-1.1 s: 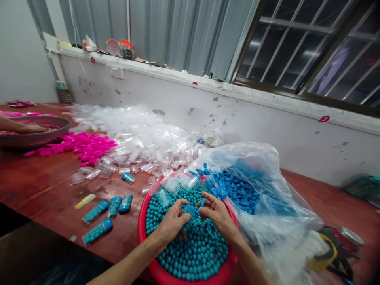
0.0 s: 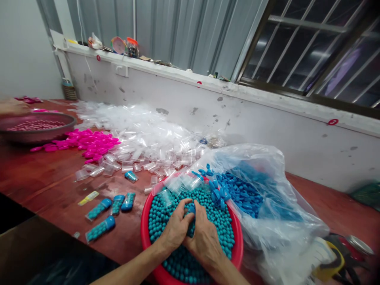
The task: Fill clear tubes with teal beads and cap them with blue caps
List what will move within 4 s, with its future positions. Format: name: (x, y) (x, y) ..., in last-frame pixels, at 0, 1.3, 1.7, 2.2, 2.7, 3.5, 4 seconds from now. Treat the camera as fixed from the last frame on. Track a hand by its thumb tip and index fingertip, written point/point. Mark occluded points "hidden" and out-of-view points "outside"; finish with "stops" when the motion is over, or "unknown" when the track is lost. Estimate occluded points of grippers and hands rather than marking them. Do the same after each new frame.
clear plastic tube: (190, 224) hidden (115, 185) stops
blue cap: (190, 208) hidden (124, 184) stops
clear plastic tube: hidden hidden (182, 213) (194, 211) (187, 215) (184, 220) (186, 221)
left hand: (194, 214)/(195, 202) (127, 195)/(126, 183) (174, 217)/(184, 206) (193, 219)/(194, 217) (193, 209)/(190, 211) (191, 217)/(189, 219) (193, 218)/(192, 219)
right hand: (185, 231)/(193, 201) (165, 210)/(164, 195) (182, 217)/(179, 214) (200, 210)/(199, 211) (209, 205)/(206, 193) (210, 215)/(201, 215) (209, 209)/(204, 211)

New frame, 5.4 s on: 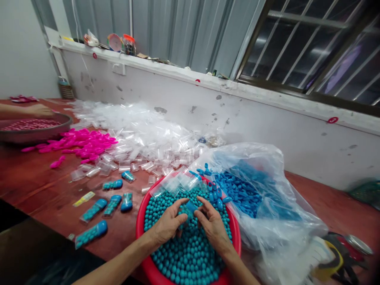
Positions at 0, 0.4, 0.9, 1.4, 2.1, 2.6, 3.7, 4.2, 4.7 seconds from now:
clear plastic tube: (184, 218) (182, 218) (183, 218) (184, 218) (185, 224) (181, 228) (162, 227) (119, 216) (119, 216)
blue cap: (191, 207) (191, 208) (190, 208) (189, 209) (189, 215) (187, 215) (164, 214) (115, 211) (115, 211)
left hand: (190, 214)/(189, 201) (188, 215)/(189, 202) (188, 214)/(188, 203) (190, 215)/(190, 203) (192, 221)/(193, 207) (191, 218)/(191, 212) (163, 217)/(168, 208) (161, 192)/(162, 185) (171, 215)/(180, 203)
right hand: (195, 211)/(193, 201) (204, 210)/(199, 200) (210, 213)/(202, 210) (197, 213)/(190, 206) (198, 222)/(192, 229) (202, 217)/(198, 202) (176, 247)/(181, 210) (190, 226)/(187, 214) (216, 194)/(216, 186)

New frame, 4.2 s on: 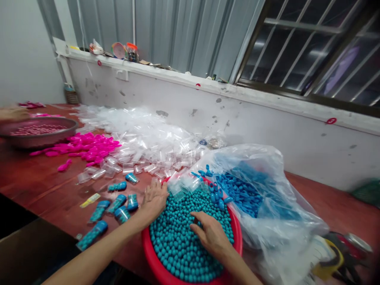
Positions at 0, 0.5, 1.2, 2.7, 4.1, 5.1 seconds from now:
clear plastic tube: hidden hidden hidden (189, 221) (188, 227) (137, 204)
blue cap: hidden hidden hidden (193, 210) (188, 213) (143, 198)
left hand: (165, 192)/(165, 185) (175, 214)/(183, 203) (206, 220)/(207, 222) (200, 215)/(196, 203) (195, 219)/(195, 203) (162, 199)/(163, 186)
right hand: (193, 224)/(190, 213) (218, 194)/(218, 187) (206, 205)/(203, 206) (203, 214)/(196, 221) (183, 247)/(192, 202) (200, 206)/(204, 188)

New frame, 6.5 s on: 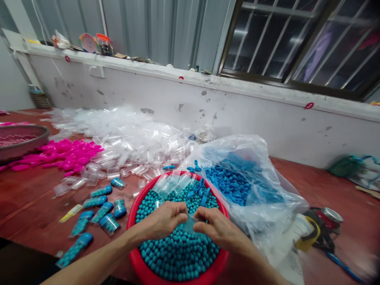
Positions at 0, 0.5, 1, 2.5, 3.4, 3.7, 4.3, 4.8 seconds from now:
clear plastic tube: (190, 223) (188, 232) (186, 255) hidden hidden hidden hidden hidden
clear plastic tube: hidden hidden hidden (184, 229) (179, 222) (179, 222) (176, 227) (173, 230)
blue cap: hidden hidden hidden hidden hidden (186, 214) (180, 216) (177, 220)
left hand: (184, 216)/(184, 225) (188, 212)/(185, 219) (171, 183)/(165, 191) (182, 235)/(184, 231) (185, 224)/(185, 218) (182, 221)/(182, 217) (183, 222)/(182, 211) (180, 221)/(180, 215)
right hand: (196, 227)/(196, 230) (189, 217)/(189, 227) (182, 245)/(185, 252) (196, 217)/(196, 218) (201, 203)/(195, 197) (190, 217)/(184, 207) (185, 216)/(182, 221) (186, 231)/(180, 225)

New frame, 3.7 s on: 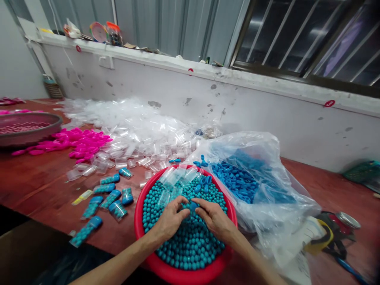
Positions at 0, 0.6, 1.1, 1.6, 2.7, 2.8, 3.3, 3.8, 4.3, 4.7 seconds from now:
clear plastic tube: (186, 214) (183, 219) (180, 221) (184, 218) (122, 202) (119, 199) (109, 200) stops
blue cap: (192, 207) (187, 208) (184, 211) (186, 205) (127, 193) (124, 192) (116, 193) stops
clear plastic tube: hidden hidden hidden hidden hidden hidden (177, 203) (195, 207) (185, 212) (188, 212)
left hand: (188, 213)/(189, 209) (190, 214)/(189, 203) (187, 213)/(187, 207) (186, 213)/(188, 197) (129, 194)/(127, 185) (125, 192)/(124, 184) (180, 205)/(181, 203) (193, 216)/(195, 210) (196, 211)/(194, 207) (194, 209)/(193, 206)
right hand: (197, 209)/(190, 200) (192, 208)/(189, 212) (193, 222)/(187, 216) (187, 219)/(186, 197) (179, 209)/(177, 187) (176, 208)/(175, 184) (180, 222)/(178, 197) (203, 207)/(199, 207) (201, 184)/(203, 184) (205, 193)/(202, 192)

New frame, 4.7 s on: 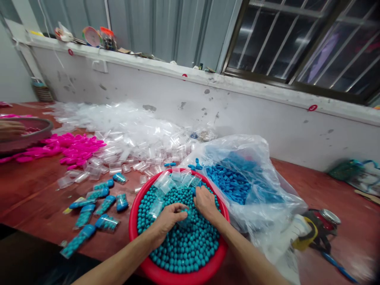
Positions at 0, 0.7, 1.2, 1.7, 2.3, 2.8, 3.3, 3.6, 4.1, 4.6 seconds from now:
clear plastic tube: (183, 216) (181, 216) (180, 219) (180, 223) (179, 222) (180, 228) (135, 215) hidden hidden hidden
blue cap: hidden (185, 203) (183, 209) (189, 212) (182, 213) (175, 213) (136, 205) (120, 200) stops
clear plastic tube: hidden hidden hidden hidden hidden (157, 207) (157, 207) (157, 207) (174, 209) (172, 217)
left hand: (189, 213)/(188, 210) (186, 210)/(185, 209) (187, 214)/(186, 206) (188, 215)/(186, 209) (184, 216)/(184, 208) (184, 217)/(185, 212) (141, 208)/(144, 198) (137, 204)/(138, 197) (169, 210)/(174, 204) (171, 219)/(175, 216)
right hand: (200, 196)/(197, 195) (191, 210)/(187, 198) (192, 213)/(186, 208) (191, 218)/(183, 213) (183, 226)/(187, 198) (170, 240)/(179, 208) (175, 223)/(174, 208) (161, 212)/(164, 204) (179, 213)/(176, 207) (207, 203)/(205, 195)

